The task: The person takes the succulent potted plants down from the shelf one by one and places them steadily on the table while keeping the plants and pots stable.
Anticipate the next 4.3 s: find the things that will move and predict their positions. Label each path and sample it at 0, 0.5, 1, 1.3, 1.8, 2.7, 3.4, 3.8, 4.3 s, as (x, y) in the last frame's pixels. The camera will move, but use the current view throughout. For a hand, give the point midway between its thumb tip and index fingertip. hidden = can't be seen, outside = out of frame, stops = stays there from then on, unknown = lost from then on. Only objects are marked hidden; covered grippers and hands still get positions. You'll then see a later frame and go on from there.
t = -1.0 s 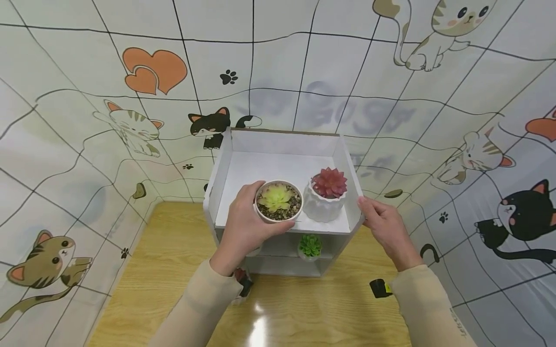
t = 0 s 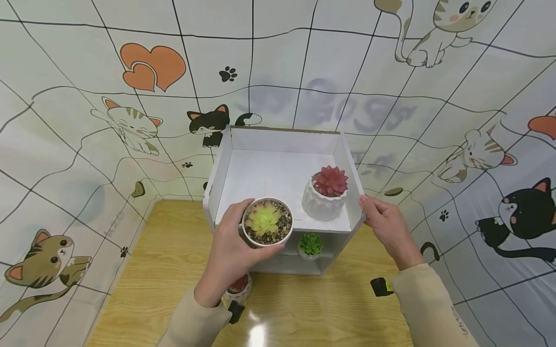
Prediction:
yellow-green succulent in round white pot: (267, 223) (266, 234) (264, 243) (266, 250) (265, 256) (262, 267) (263, 274) stops
left hand: (273, 224) (270, 235) (268, 244) (269, 251) (272, 258) (267, 269) (268, 276) stops

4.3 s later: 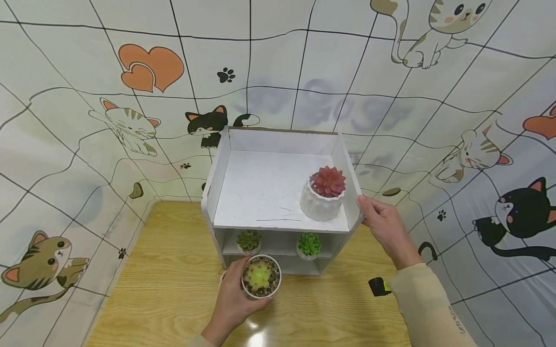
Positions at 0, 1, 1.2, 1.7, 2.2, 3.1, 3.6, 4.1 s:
yellow-green succulent in round white pot: (261, 277) (265, 278) (266, 278) (269, 279) stops
left hand: (265, 278) (269, 280) (270, 280) stops

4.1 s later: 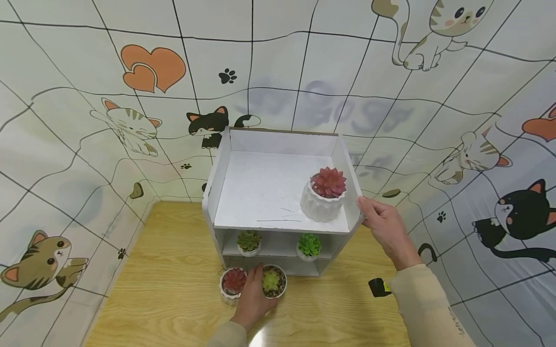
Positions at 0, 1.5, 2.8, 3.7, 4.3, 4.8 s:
left hand: (273, 283) (253, 272) (227, 208) (217, 183) (216, 183) (221, 187)

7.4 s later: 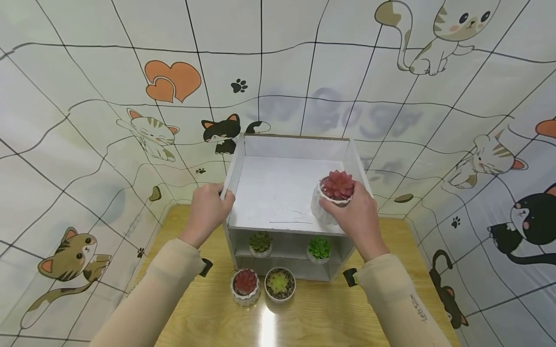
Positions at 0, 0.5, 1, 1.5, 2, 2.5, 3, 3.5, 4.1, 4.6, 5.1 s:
red succulent in ribbed white pot: (334, 197) (334, 196) (333, 199) (333, 200) (332, 200) (332, 204) (335, 212) (336, 224) (336, 242) (335, 250) (331, 259)
right hand: (339, 193) (338, 194) (338, 196) (337, 196) (335, 196) (335, 202) (335, 213) (338, 227) (337, 242) (336, 254) (327, 259)

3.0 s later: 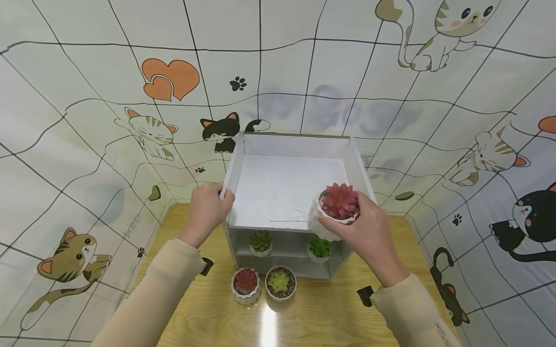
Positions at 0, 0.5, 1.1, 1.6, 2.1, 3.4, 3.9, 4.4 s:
red succulent in ribbed white pot: (335, 210) (337, 223) (336, 240) (335, 249) (332, 258) (329, 275) (327, 278) (329, 281)
right hand: (335, 211) (339, 225) (338, 240) (336, 253) (328, 258) (329, 275) (330, 277) (331, 279)

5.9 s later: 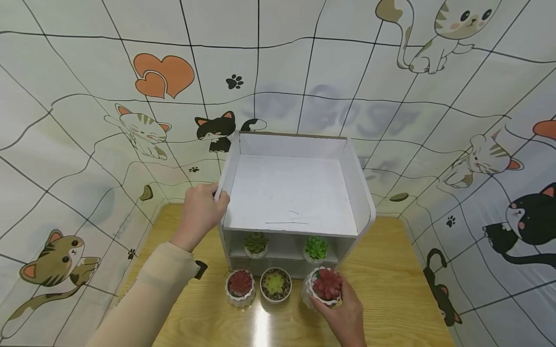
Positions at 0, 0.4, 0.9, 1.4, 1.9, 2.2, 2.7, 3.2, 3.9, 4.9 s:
red succulent in ribbed white pot: (324, 287) (321, 288) (321, 289) (319, 289) (318, 290) (317, 290) (316, 289) (313, 289) stops
right hand: (327, 286) (324, 287) (324, 288) (321, 288) (320, 288) (319, 289) (317, 290) stops

